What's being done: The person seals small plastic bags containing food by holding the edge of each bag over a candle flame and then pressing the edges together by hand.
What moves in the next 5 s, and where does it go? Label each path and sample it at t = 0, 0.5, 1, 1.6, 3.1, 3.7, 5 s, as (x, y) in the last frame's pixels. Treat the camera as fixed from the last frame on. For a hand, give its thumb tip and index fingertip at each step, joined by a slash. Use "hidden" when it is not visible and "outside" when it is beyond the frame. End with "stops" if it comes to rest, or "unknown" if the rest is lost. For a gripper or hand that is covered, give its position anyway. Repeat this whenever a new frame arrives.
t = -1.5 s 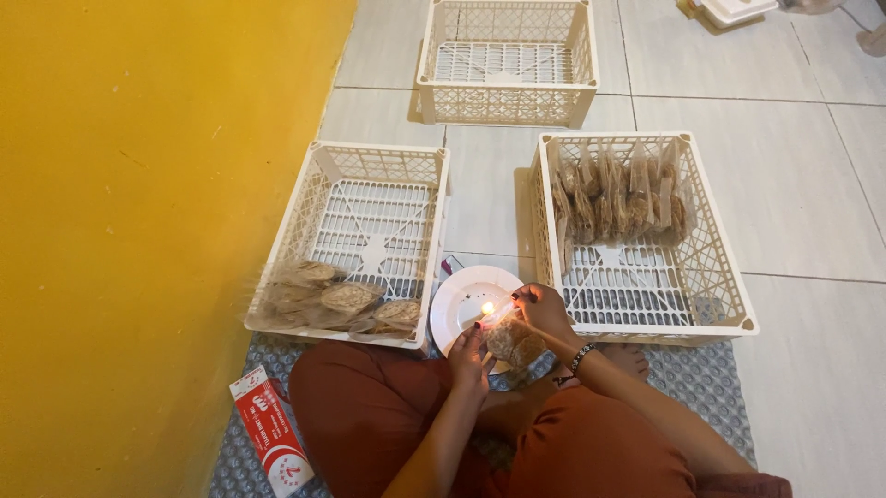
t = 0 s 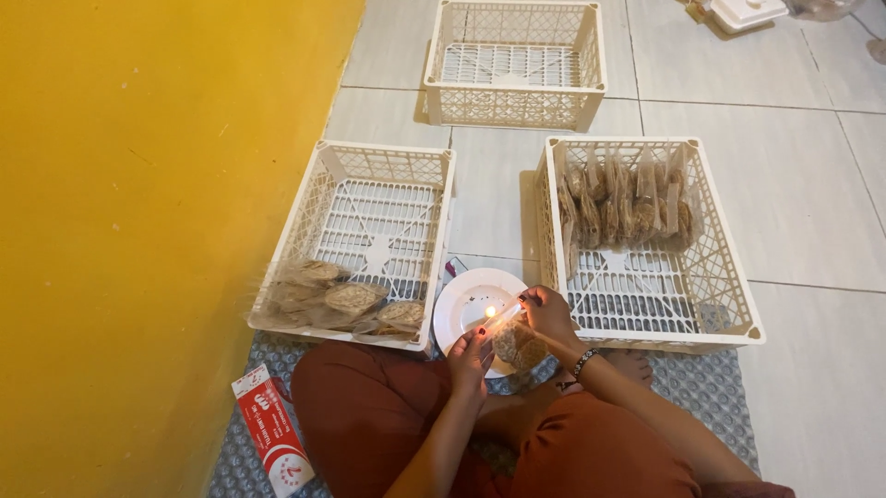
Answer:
clear plastic bag of crackers: (516, 342) (514, 343) (507, 355) (506, 357) (509, 359) (512, 350) (539, 386)
left hand: (484, 331)/(480, 329) (480, 332)/(477, 331) (470, 355)/(468, 350) (471, 365)/(468, 360) (473, 373)/(473, 368) (477, 366)/(477, 361) (527, 411)/(517, 357)
right hand: (521, 298)/(520, 302) (517, 301)/(517, 303) (512, 317)/(510, 318) (505, 319)/(506, 326) (504, 322)/(509, 332) (513, 315)/(510, 315) (569, 353)/(564, 361)

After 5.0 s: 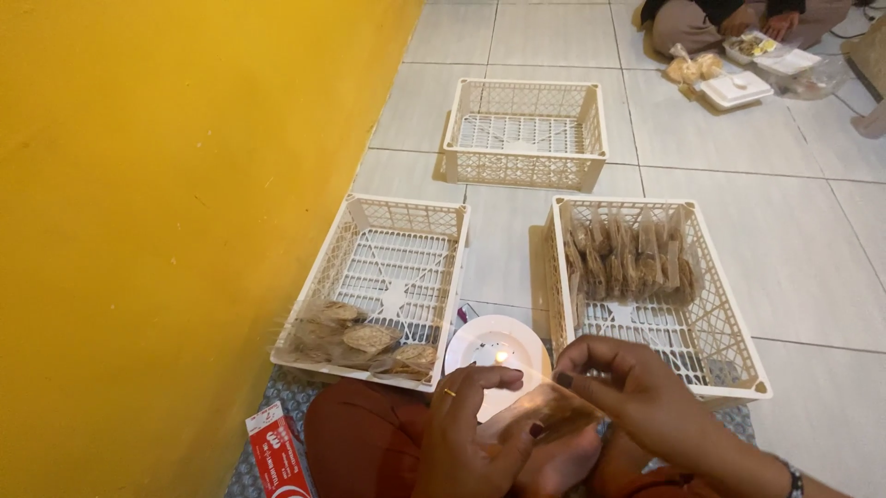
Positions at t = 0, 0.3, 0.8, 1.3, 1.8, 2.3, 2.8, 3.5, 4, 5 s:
clear plastic bag of crackers: (537, 412) (537, 419) (550, 414) (539, 405) (520, 408) (524, 420) (520, 425) (518, 425) stops
left hand: (525, 433)/(516, 381) (529, 430)/(518, 400) (522, 431)/(515, 422) (527, 417)/(538, 390) (506, 410)/(520, 381) (504, 419)/(517, 388) (500, 421)/(517, 399) (497, 421)/(515, 396) (498, 421)/(516, 388) (497, 422)/(511, 387)
right hand: (565, 384)/(561, 391) (559, 403)/(549, 402) (576, 385)/(572, 385) (566, 365)/(560, 365) (533, 392)/(521, 333) (529, 405)/(507, 342) (525, 414)/(500, 329) (531, 419)/(517, 295) (531, 421)/(531, 284) (540, 393)/(528, 294)

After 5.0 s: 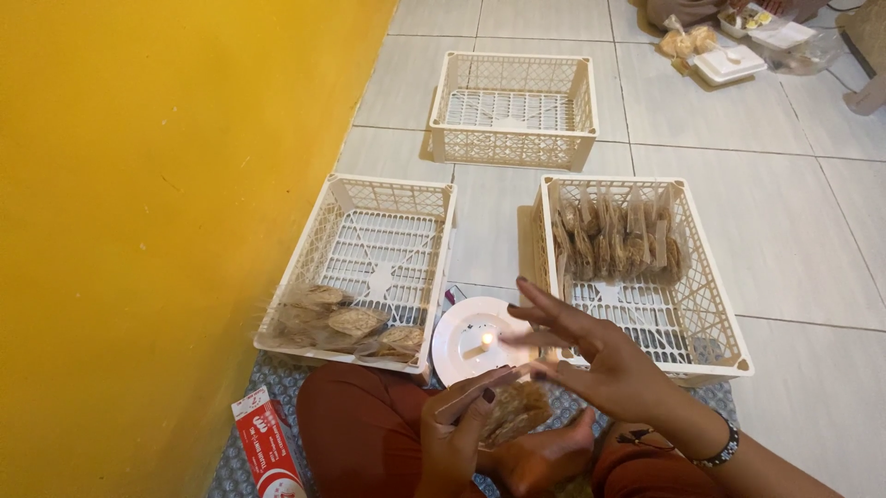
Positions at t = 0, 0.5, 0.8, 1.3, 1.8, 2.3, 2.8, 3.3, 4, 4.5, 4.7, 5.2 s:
clear plastic bag of crackers: (508, 405) (508, 406) (513, 410) (514, 414) (516, 415) (515, 410) (506, 408) (489, 373) (502, 372) (484, 375) (490, 371) (500, 353)
left hand: (489, 407)/(504, 372) (491, 403)/(508, 370) (492, 403)/(508, 372) (497, 398)/(513, 377) (501, 401)/(517, 379) (497, 398)/(507, 376) (482, 390)/(500, 369) (485, 402)/(478, 368) (496, 390)/(485, 387) (471, 395)/(466, 387) (469, 391)/(465, 381) (468, 392)/(462, 387)
right hand: (533, 378)/(522, 278) (535, 376)/(515, 300) (538, 359)/(517, 293) (520, 390)/(502, 368) (519, 422)/(491, 348) (498, 385)/(510, 381) (505, 380)/(502, 366) (495, 391)/(506, 390) (503, 374)/(530, 375) (496, 359)/(508, 358) (509, 339)/(510, 337) (529, 318)/(527, 318)

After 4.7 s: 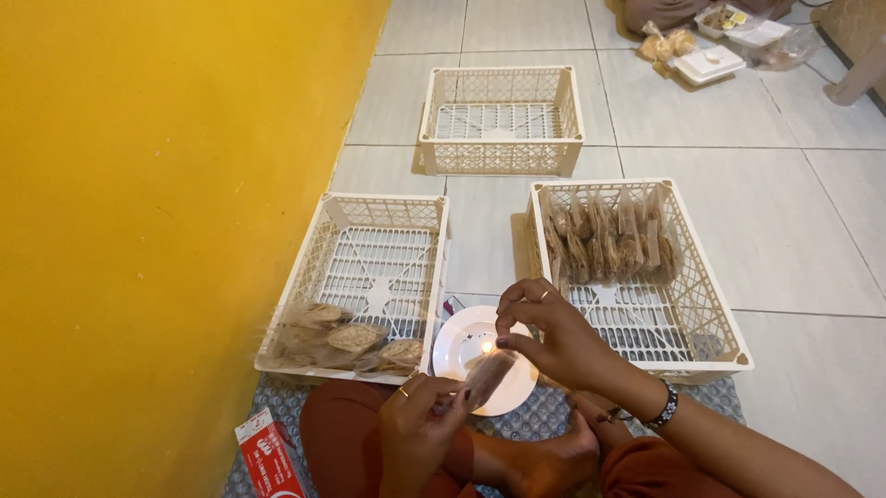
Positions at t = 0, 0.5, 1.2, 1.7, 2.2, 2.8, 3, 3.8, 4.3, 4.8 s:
clear plastic bag of crackers: (485, 378) (493, 359) (517, 371) (492, 408) (488, 405) (489, 402) stops
left hand: (466, 399)/(460, 389) (464, 399)/(458, 395) (488, 368)/(502, 354) (462, 375)/(470, 375) (459, 372)/(460, 366) (460, 365)/(459, 363) (463, 364)/(463, 363) stops
right hand: (501, 344)/(503, 342) (519, 322)/(517, 323) (538, 322)/(531, 327) (516, 363)/(519, 368) (519, 361)/(523, 365) (521, 355)/(522, 361) (521, 354)/(524, 362) (520, 362)/(526, 368) stops

